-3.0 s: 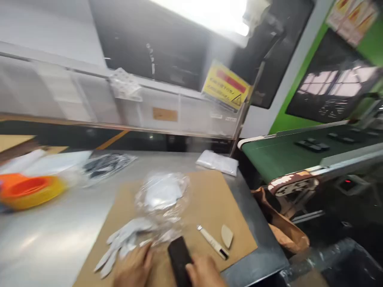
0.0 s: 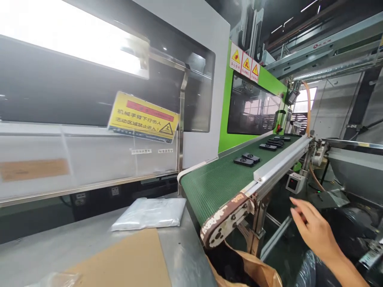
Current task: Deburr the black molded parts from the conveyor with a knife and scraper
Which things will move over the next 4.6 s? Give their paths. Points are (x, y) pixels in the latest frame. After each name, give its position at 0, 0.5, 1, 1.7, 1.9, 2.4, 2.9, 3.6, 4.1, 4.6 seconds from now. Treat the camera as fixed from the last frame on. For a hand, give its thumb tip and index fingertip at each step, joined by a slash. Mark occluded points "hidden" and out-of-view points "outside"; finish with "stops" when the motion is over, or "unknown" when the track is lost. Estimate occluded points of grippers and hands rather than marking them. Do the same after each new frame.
black molded plastic shell: (244, 162) (240, 161) outside hidden hidden hidden hidden hidden hidden hidden
right hand: (292, 213)/(289, 202) (233, 158)/(235, 157) outside outside unknown

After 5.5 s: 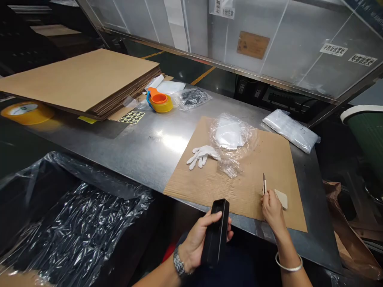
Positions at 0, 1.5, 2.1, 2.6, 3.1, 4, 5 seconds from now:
black molded plastic shell: (215, 234) (219, 246) (211, 208) (209, 204) (209, 204) (207, 201) (205, 199)
cream-handled deburring knife: (265, 192) (250, 210) (246, 241) (228, 256) (225, 257) stops
left hand: (223, 212)/(226, 215) (220, 210)/(239, 243) (203, 187)/(222, 199) (198, 184)/(209, 179) (198, 184)/(209, 178) (195, 183)/(204, 176) (192, 185)/(199, 177)
right hand: (266, 193)/(261, 194) (235, 215)/(231, 213) (244, 222)/(236, 231) (219, 244)/(224, 270) (217, 240)/(220, 262) (216, 237)/(218, 260) (214, 237)/(214, 257)

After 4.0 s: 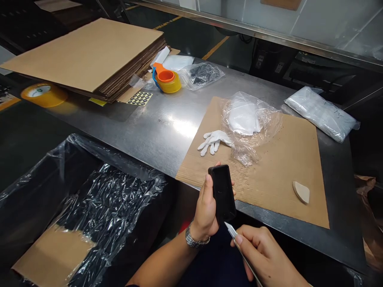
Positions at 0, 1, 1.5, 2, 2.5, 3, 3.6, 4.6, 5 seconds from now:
black molded plastic shell: (222, 193) (220, 191) (219, 192) (209, 191) (207, 192) (213, 191) (220, 196) stops
cream-handled deburring knife: (243, 253) (241, 251) (240, 252) (236, 236) (232, 236) (240, 227) (249, 231) (248, 233) (248, 229)
left hand: (209, 173)/(218, 165) (206, 175)/(213, 165) (204, 176)/(209, 165) (188, 181)/(196, 164) (185, 185)/(194, 166) (196, 178)/(203, 167) (208, 176)/(222, 169) (207, 177)/(216, 167) (209, 175)/(216, 168)
right hand: (234, 233)/(234, 255) (231, 231)/(231, 251) (230, 230)/(228, 251) (243, 238)/(233, 220) (242, 237)/(231, 222) (251, 238)/(240, 215) (252, 236)/(246, 217) (250, 236)/(245, 220) (250, 232)/(245, 217)

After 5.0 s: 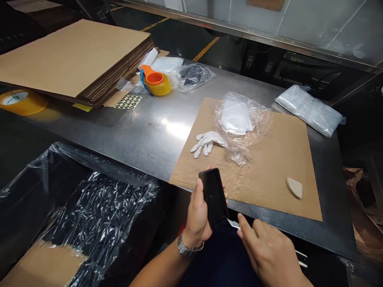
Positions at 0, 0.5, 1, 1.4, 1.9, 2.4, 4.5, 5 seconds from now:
black molded plastic shell: (214, 198) (217, 199) (217, 199) (217, 196) (223, 200) (231, 211) hidden hidden
cream-handled deburring knife: (242, 229) (243, 227) (242, 227) (254, 252) (264, 184) (267, 189) stops
left hand: (201, 177)/(209, 169) (205, 177)/(215, 170) (207, 177)/(215, 170) (204, 176)/(212, 167) (216, 179)/(234, 188) (230, 190)/(243, 202) unknown
right hand: (244, 232)/(240, 217) (246, 227)/(249, 240) (246, 229)/(247, 236) (237, 223)/(237, 247) (263, 183)/(259, 177) (221, 239)/(219, 228) unknown

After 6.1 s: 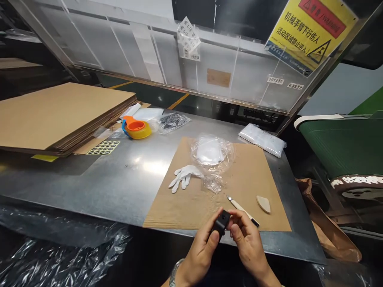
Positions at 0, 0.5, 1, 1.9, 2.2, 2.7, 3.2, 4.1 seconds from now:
black molded plastic shell: (221, 224) (210, 240) (208, 235) (211, 203) (211, 206) (211, 206) (211, 206) (223, 227)
small clear plastic bag: hidden hidden hidden (208, 152) (208, 164) (211, 182) (209, 180) (202, 200)
left hand: (215, 231)/(221, 212) (206, 215)/(223, 224) (204, 210)/(219, 214) (203, 195)/(200, 185) (202, 170)/(203, 161) (211, 170)/(206, 178) (206, 179)/(207, 188) (194, 202)/(198, 202)
right hand: (231, 225)/(226, 214) (223, 219)/(220, 210) (213, 221)/(215, 206) (207, 156)/(209, 157) (212, 154)/(213, 161) (214, 173)/(215, 177) (211, 183)/(218, 187) (226, 222)/(224, 229)

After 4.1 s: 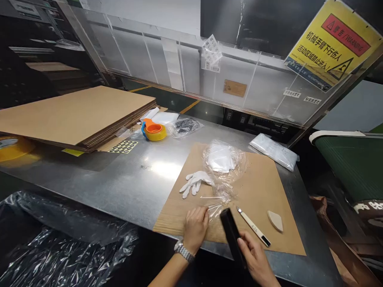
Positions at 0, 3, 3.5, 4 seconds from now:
black molded plastic shell: hidden outside outside (246, 221)
right hand: (238, 237)/(235, 244) outside outside (264, 238)/(260, 216)

